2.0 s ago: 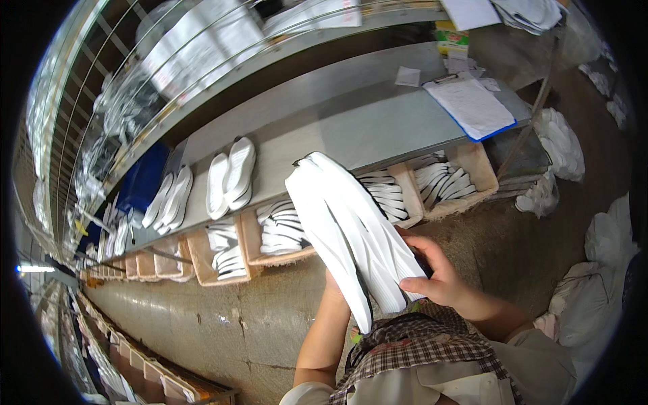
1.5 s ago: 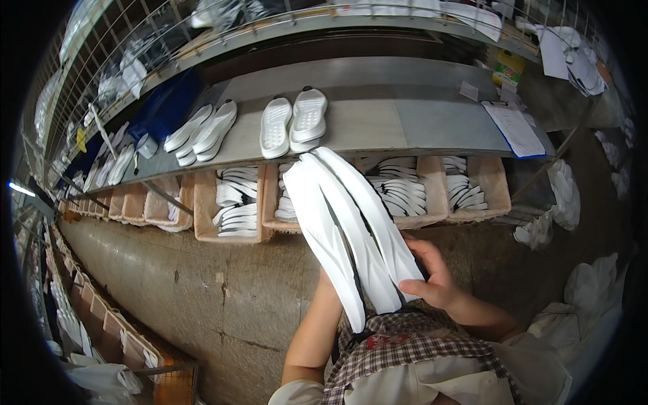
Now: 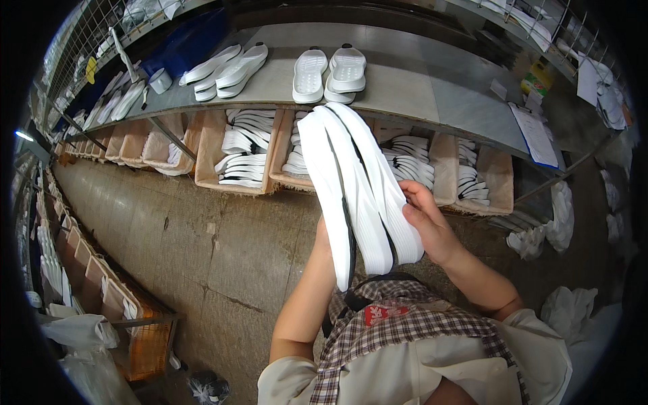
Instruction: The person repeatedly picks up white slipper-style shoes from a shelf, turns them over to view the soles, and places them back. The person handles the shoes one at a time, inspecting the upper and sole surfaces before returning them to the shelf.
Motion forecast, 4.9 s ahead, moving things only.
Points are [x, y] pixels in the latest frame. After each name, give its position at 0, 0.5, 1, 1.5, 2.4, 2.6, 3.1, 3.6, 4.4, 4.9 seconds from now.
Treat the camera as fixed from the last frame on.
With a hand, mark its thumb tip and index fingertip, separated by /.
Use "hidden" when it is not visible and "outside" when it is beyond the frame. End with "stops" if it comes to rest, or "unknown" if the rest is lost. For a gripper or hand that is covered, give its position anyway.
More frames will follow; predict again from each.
white shoe sole with black tread: [328, 192] [335, 191] [330, 199] [327, 213] [324, 219] [320, 222] [313, 223] [313, 221] [262, 226] [222, 234]
stack of two white shoe soles: [372, 187] [373, 174] [368, 172] [359, 182] [357, 186] [354, 188] [351, 193] [360, 196] [354, 197] [236, 215]
left hand: [343, 193]/[365, 188] [340, 193]/[337, 176] [338, 198]/[355, 182] [343, 192]/[361, 189] [343, 198]/[361, 197] [340, 202]/[357, 200] [331, 197]/[347, 188] [329, 203]/[346, 184] [251, 229]/[274, 205] [223, 224]/[221, 207]
right hand: [403, 209]/[393, 187] [382, 230]/[388, 170] [404, 196]/[393, 188] [405, 214]/[400, 204] [408, 223]/[400, 215] [408, 225]/[399, 218] [402, 227]/[393, 216] [392, 245]/[389, 212] [386, 190]/[341, 185] [249, 225]/[255, 199]

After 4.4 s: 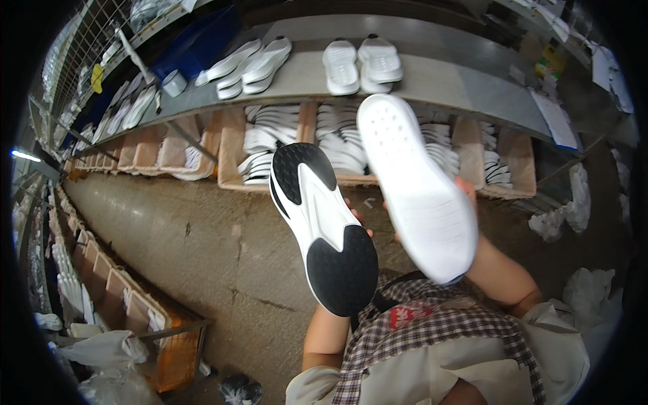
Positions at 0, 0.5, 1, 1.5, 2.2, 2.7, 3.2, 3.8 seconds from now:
white shoe sole with black tread: [324, 225] [275, 237] [195, 284] [161, 214] [134, 163] [136, 152] [133, 134] [123, 140]
stack of two white shoe soles: [417, 187] [294, 216] [225, 229] [157, 182] [199, 107] [196, 102] [169, 98] [169, 98]
left hand: [312, 229]/[334, 202] [278, 227]/[270, 208] [196, 271]/[196, 260] [164, 218]/[148, 213] [134, 164]/[141, 160] [137, 146]/[143, 148] [124, 137]/[131, 129] [121, 144]/[124, 137]
right hand: [451, 178]/[403, 176] [316, 225]/[309, 196] [246, 203]/[220, 229] [166, 179]/[166, 187] [192, 115]/[200, 111] [191, 112]/[199, 125] [132, 136]/[138, 125] [160, 110]/[159, 106]

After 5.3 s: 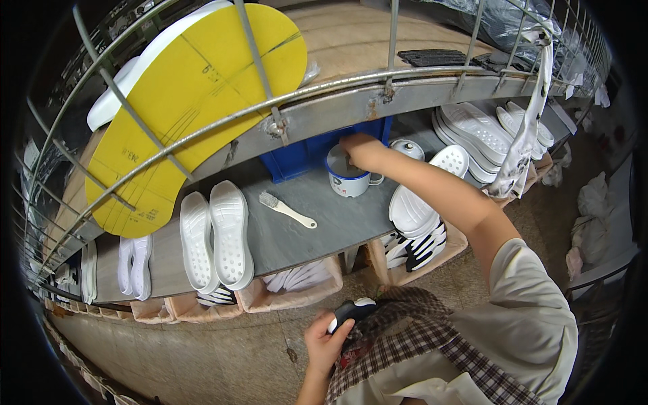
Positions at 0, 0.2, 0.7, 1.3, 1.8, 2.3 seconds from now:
white shoe sole with black tread: [352, 314] [349, 316] [327, 322] [319, 347] [326, 358] [327, 360]
small gray abrasive pad: [350, 162] [350, 177] [347, 232] [338, 331] [353, 342] [351, 341]
left hand: [352, 321]/[345, 317] [350, 323]/[343, 319] [332, 330]/[319, 322] [334, 355]/[323, 341] [343, 364]/[334, 357] [344, 364]/[335, 357]
right hand: [352, 154]/[346, 151] [342, 161]/[337, 157] [342, 136]/[342, 130] [334, 347]/[328, 328] [334, 356]/[341, 345] [334, 350]/[342, 342]

